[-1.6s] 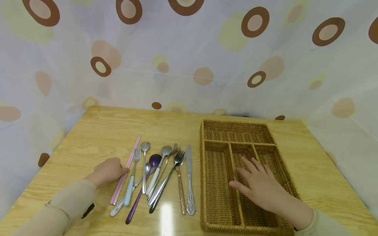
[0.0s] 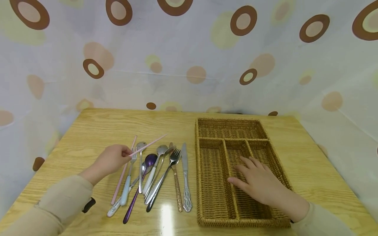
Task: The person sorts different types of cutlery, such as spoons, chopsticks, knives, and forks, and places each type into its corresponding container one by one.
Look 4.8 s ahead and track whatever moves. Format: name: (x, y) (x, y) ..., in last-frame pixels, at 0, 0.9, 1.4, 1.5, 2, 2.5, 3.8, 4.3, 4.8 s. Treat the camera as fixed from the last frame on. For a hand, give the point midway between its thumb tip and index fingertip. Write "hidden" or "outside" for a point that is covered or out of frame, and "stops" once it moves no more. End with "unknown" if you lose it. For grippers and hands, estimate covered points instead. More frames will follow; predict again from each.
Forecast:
pink chopstick: (138, 151) (183, 150) (210, 161) (212, 162) (218, 161) (229, 144) (230, 136) (229, 138) hidden
pink chopstick: (125, 170) (125, 170) (125, 170) (125, 170) (125, 170) (125, 170) (120, 167) (119, 165) (119, 157)
left hand: (138, 156) (177, 154) (200, 162) (202, 163) (181, 160) (128, 174) (126, 183) (125, 182) (127, 173)
right hand: (232, 170) (216, 157) (212, 157) (212, 159) (218, 160) (232, 145) (231, 135) (229, 135) (231, 131)

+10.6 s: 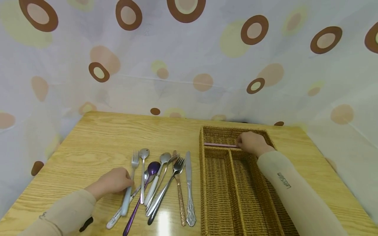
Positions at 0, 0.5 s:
fork with light blue handle: (130, 183) (140, 174)
left hand: (136, 183) (147, 175)

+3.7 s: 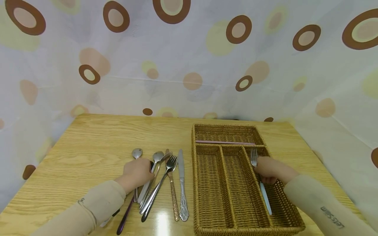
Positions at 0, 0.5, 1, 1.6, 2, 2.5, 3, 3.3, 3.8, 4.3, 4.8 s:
fork with light blue handle: (261, 182) (261, 186) (262, 190) (262, 190) (262, 190) (262, 190) (262, 190) (262, 190) hidden hidden hidden
silver fork: (154, 177) (154, 178) (155, 177) (153, 175) (148, 174) (150, 164) (167, 165) (176, 165) (191, 168) (201, 169) (205, 170)
left hand: (155, 174) (157, 175) (157, 178) (156, 176) (154, 174) (155, 165) (171, 168) (180, 168) (194, 170) (206, 172) (208, 172)

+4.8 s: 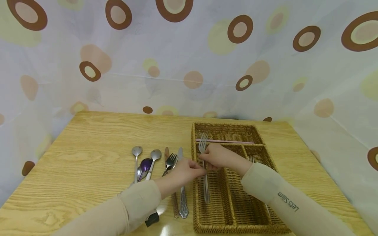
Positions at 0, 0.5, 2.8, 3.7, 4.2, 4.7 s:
silver fork: (205, 168) (220, 171) (261, 188) (263, 191) stops
black fork: (166, 171) (166, 171) (158, 182) (156, 166) (163, 167) (180, 168)
left hand: (208, 170) (166, 173) (160, 182) (160, 168) (169, 169) (188, 169)
right hand: (208, 160) (222, 161) (259, 172) (258, 166) (254, 159) (235, 152)

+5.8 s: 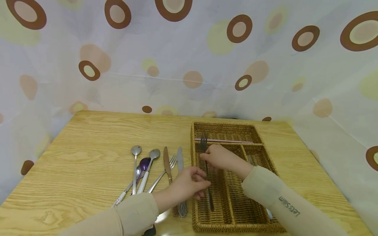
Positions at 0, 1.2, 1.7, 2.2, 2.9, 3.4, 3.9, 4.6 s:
black fork: (207, 172) (260, 177) hidden hidden (261, 186) stops
gold table knife: (170, 180) (170, 180) (171, 182) (170, 181) (169, 179) (166, 175) (162, 167) (163, 151)
left hand: (212, 178) (179, 190) (179, 197) (177, 198) (175, 195) (174, 184) (171, 173) (166, 162)
right hand: (209, 160) (258, 169) unknown

